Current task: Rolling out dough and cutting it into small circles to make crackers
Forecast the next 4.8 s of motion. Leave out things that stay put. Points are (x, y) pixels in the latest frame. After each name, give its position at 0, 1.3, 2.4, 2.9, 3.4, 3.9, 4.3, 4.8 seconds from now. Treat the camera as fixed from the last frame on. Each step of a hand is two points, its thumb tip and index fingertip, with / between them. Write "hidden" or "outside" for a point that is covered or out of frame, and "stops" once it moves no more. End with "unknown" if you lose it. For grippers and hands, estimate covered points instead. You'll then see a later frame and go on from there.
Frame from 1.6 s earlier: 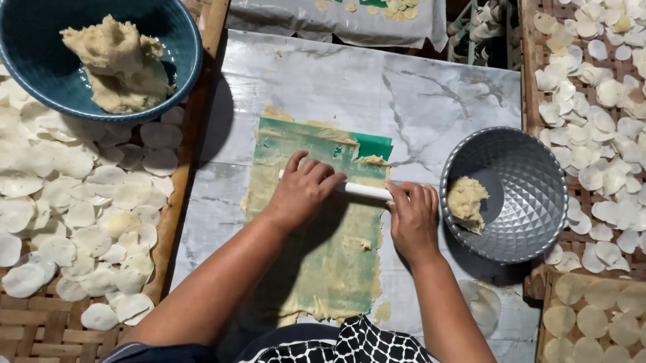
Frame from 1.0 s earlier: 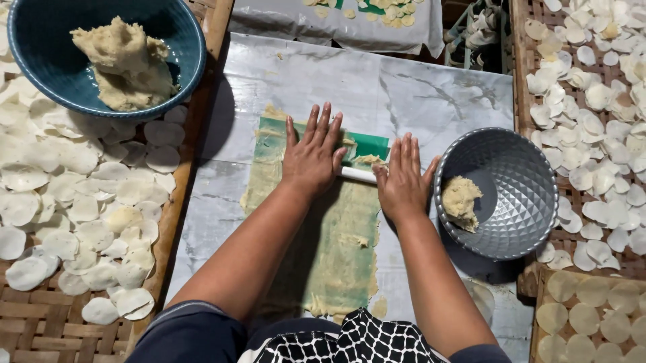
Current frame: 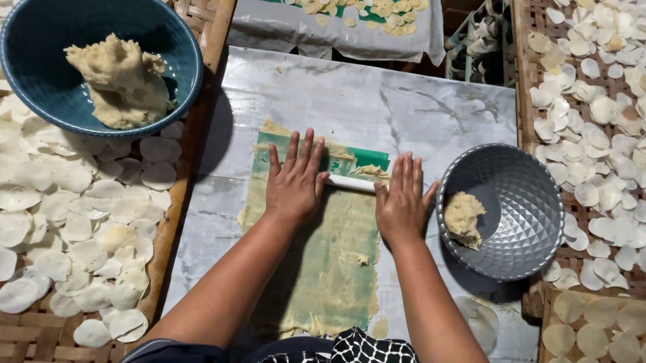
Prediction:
white rolling pin: (341, 182) (339, 199) (369, 152) (349, 160) (325, 154) (524, 213) (514, 209) (514, 198)
fist-sized lump of dough: (463, 218) (463, 218) (461, 206) (463, 210) (473, 205) (459, 202) (484, 198) (473, 204)
small pinch of dough: hidden hidden hidden hidden hidden hidden (533, 220) (561, 227)
left hand: (329, 174)/(322, 140) (314, 199)/(320, 179) (336, 151)/(339, 142) (310, 176)/(305, 161) (329, 223)/(312, 203) (462, 221)/(464, 215) (464, 218)/(458, 213) (466, 225)/(467, 213)
right hand: (377, 183)/(399, 157) (373, 214)/(380, 199) (440, 208)/(472, 221) (450, 227)/(478, 217) (482, 230)/(488, 212) (493, 229)/(500, 222) (540, 219)/(548, 225) (571, 240)/(567, 230)

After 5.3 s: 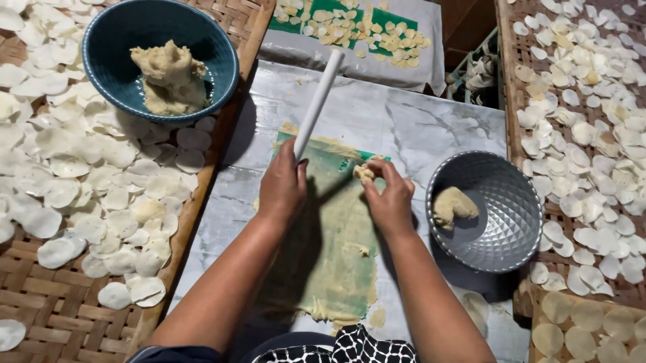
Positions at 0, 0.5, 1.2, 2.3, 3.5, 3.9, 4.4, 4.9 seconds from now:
white rolling pin: (315, 109) (325, 158) (346, 170) (343, 166) (352, 154) (346, 157) stops
small pinch of dough: (364, 172) (348, 146) stops
left hand: (306, 166)/(298, 143) (299, 178)/(301, 158) (337, 159)/(330, 131) (328, 152)/(324, 130) (345, 128)/(338, 108) (340, 141)/(335, 120) (337, 155)/(330, 124) (334, 142)/(323, 114)
right hand: (362, 183)/(366, 164) (384, 164)/(382, 145) (359, 175)/(371, 148) (362, 179)/(383, 153) (368, 148)/(387, 132) (368, 160)/(390, 138) (361, 177)/(390, 153) (359, 167)/(387, 145)

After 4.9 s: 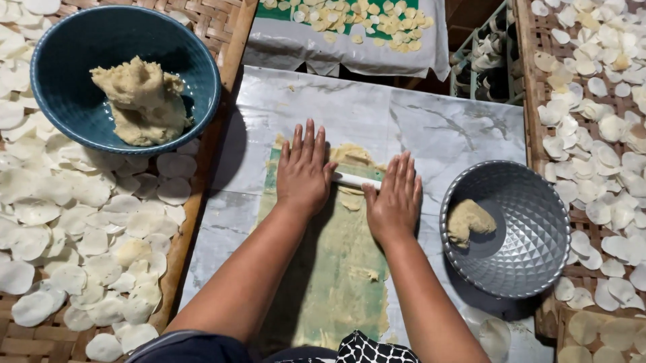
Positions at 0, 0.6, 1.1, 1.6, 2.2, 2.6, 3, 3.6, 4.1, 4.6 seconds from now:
white rolling pin: (348, 179) (348, 168) (345, 199) (349, 182) (352, 172) (349, 197) (317, 202) (313, 186) (332, 211) (339, 184)
left hand: (336, 162)/(321, 130) (340, 137)/(321, 109) (312, 192)/(315, 181) (337, 152)/(324, 124) (342, 136)/(327, 110) (328, 195)/(316, 160) (287, 210)/(283, 187) (289, 176)/(279, 148) (316, 213)/(306, 178) (320, 153)/(303, 122)
right hand: (365, 185)/(395, 159) (369, 157)/(401, 134) (385, 218)/(383, 194) (378, 166)/(403, 148) (382, 143)/(406, 123) (370, 204)/(390, 176) (337, 219)/(350, 189) (330, 192)/(343, 161) (367, 223)/(383, 195) (376, 165)/(396, 140)

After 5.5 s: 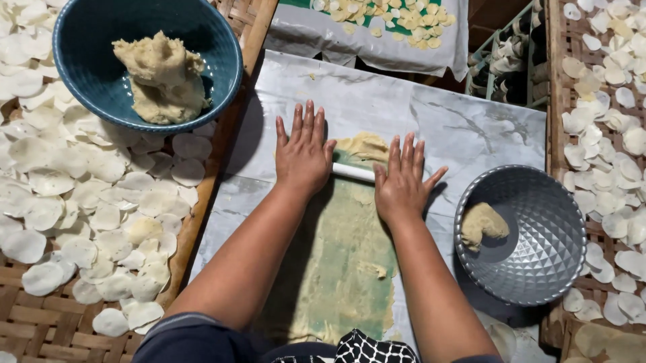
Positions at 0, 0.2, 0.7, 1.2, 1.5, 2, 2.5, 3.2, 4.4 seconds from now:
white rolling pin: (351, 172) (348, 164) (338, 205) (339, 235) (339, 256) (332, 288) (323, 304) (316, 303) (302, 288)
left hand: (334, 140)/(320, 111) (334, 122)/(316, 97) (325, 212)/(307, 175) (315, 230)/(307, 194) (308, 211)/(299, 190) (302, 285)/(298, 252) (299, 275)/(288, 236) (287, 277)/(279, 239) (269, 243)/(262, 209)
right hand: (376, 166)/(398, 140) (377, 141)/(397, 120) (362, 240)/(381, 208) (367, 252)/(383, 220) (396, 239)/(404, 221) (375, 295)/(382, 267) (366, 285)/(381, 254) (364, 290)/(379, 262) (348, 272)/(367, 245)

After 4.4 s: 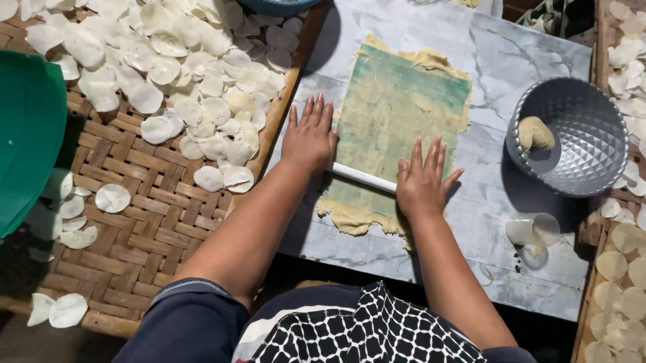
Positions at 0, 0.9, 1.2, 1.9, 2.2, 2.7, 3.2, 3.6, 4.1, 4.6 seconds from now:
white rolling pin: (358, 176) (351, 221) (342, 229) (324, 138) (315, 143) (316, 140) (314, 139) stops
clear plastic cup cutter: (532, 229) (532, 229) (532, 229) (512, 235) (439, 227) (431, 223) (427, 222) (424, 220) (429, 221) (440, 192)
left hand: (336, 131)/(329, 105) (316, 215)/(311, 181) (302, 220)/(312, 199) (299, 194)/(287, 173) (295, 186)/(282, 164) (297, 187)/(284, 166) (297, 191)/(303, 166) (298, 191)/(308, 176) (297, 193)/(308, 178) (292, 192)/(305, 178)
right hand: (402, 160)/(417, 142) (383, 243)/(394, 215) (381, 254)/(379, 233) (497, 241)/(533, 219) (430, 244)/(457, 209) (421, 240)/(442, 204) (429, 201)/(428, 207) (429, 205)/(431, 205) (423, 221)/(435, 200) (438, 199)/(451, 171)

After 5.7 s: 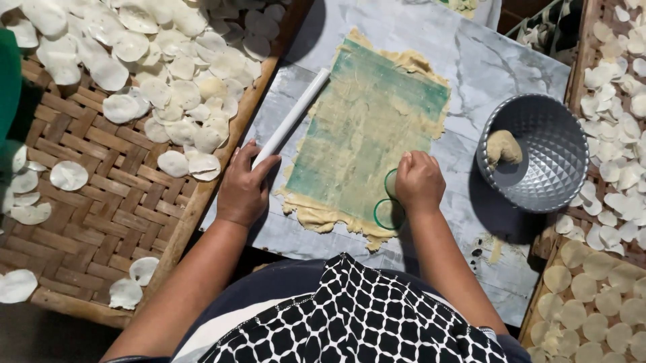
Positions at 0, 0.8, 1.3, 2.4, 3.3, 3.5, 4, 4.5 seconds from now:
clear plastic cup cutter: (401, 182) (420, 166) (416, 153) (410, 153) (425, 130) (425, 130) stops
right hand: (404, 156)/(407, 169) (417, 172)/(429, 148) (411, 156)/(428, 134) (416, 128)/(419, 138) (423, 126)/(440, 109) (420, 126)/(435, 110) (428, 107)/(427, 116) (426, 104)/(428, 113)

